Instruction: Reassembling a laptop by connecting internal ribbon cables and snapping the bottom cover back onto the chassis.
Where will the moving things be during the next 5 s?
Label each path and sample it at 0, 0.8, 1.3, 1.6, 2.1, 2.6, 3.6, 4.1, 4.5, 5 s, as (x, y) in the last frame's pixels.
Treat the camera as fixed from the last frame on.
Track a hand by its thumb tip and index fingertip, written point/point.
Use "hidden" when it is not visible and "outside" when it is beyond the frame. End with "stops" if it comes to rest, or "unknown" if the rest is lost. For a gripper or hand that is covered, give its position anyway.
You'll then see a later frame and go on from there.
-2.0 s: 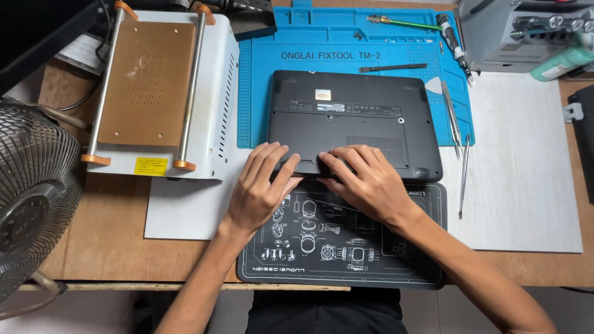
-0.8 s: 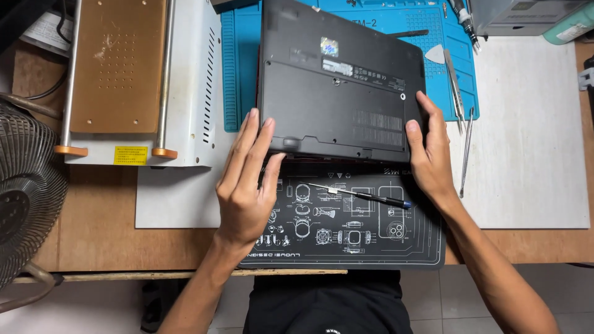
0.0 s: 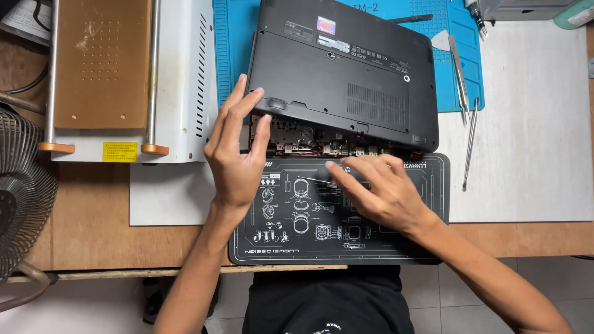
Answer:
left hand: (264, 113)/(259, 93) (264, 121)/(265, 102) (271, 120)/(272, 102) (273, 119)/(274, 101) (273, 121)/(274, 103) (273, 121)/(275, 104) (299, 146)/(298, 149) (297, 146)/(299, 151) (299, 148)/(299, 153) (291, 135)/(294, 136)
right hand: (338, 175)/(334, 161) (320, 157)/(310, 151) (316, 163)/(310, 155) (316, 163)/(310, 155) (318, 165)/(308, 155) (319, 163)/(311, 156) (312, 147)/(319, 151) (315, 147)/(319, 150) (315, 147)/(320, 150) (333, 137)/(332, 135)

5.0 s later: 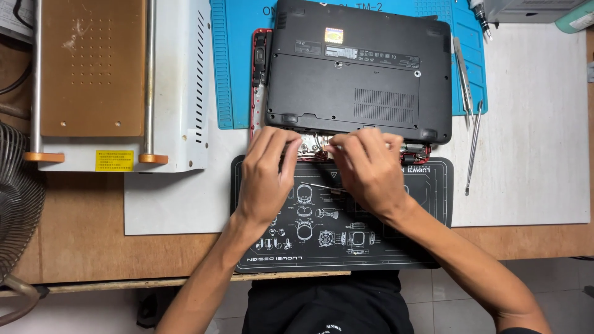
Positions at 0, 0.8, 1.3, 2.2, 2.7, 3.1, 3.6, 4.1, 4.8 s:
black laptop bottom cover: (359, 71) (366, 69) (357, 81) (350, 90) (350, 95) (354, 99) (363, 91) (374, 44) (380, 32)
red and grey laptop chassis: (320, 145) (320, 145) (320, 145) hidden hidden hidden (351, 150) (369, 76) (375, 49)
left hand: (296, 140)/(299, 141) (275, 113)/(270, 97) (265, 135)/(256, 118) (257, 144)/(252, 140) (254, 148)/(251, 149) (287, 157)/(267, 128) (294, 147)/(264, 105) (375, 102)/(371, 40) (506, 37)/(492, 31)
right hand: (338, 142)/(337, 140) (445, 116)/(455, 92) (443, 133)/(449, 106) (436, 135)/(438, 110) (430, 138)/(438, 111) (433, 138)/(442, 109) (416, 158)/(452, 102) (479, 76)/(503, 53) (518, 49)/(518, 34)

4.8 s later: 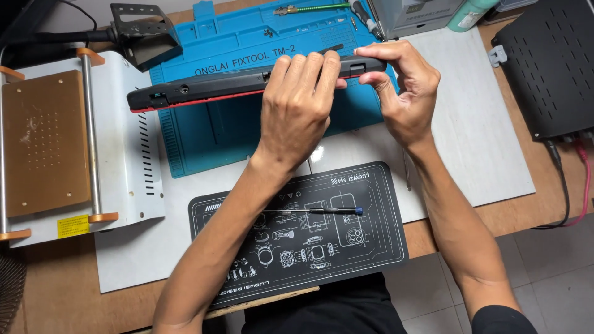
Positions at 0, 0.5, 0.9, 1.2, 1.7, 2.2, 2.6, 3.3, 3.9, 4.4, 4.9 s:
black laptop bottom cover: (255, 78) (257, 79) (242, 81) (235, 113) (240, 128) (254, 124) (287, 136) (259, 132) (183, 86) (179, 49) (189, 43)
red and grey laptop chassis: (255, 91) (257, 98) (257, 85) (306, 154) (337, 157) (364, 152) (344, 193) (261, 179) (123, 124) (173, 86) (190, 81)
left hand: (340, 63)/(332, 60) (338, 71)/(343, 52) (322, 88)/(330, 72) (280, 173)/(276, 142) (242, 193)/(248, 172) (322, 187)/(303, 169) (302, 234)/(274, 205) (238, 209)/(211, 180) (92, 164)/(58, 125) (153, 134)/(131, 122) (164, 138)/(152, 129)
right hand: (363, 67)/(361, 56) (365, 74)/(374, 58) (345, 96)/(369, 55) (316, 139)/(332, 108) (320, 154)/(315, 135) (332, 158)/(328, 138) (332, 186)/(341, 159) (365, 121)/(371, 99) (279, 82)/(272, 74) (266, 84)/(264, 83) (270, 79)/(270, 88)

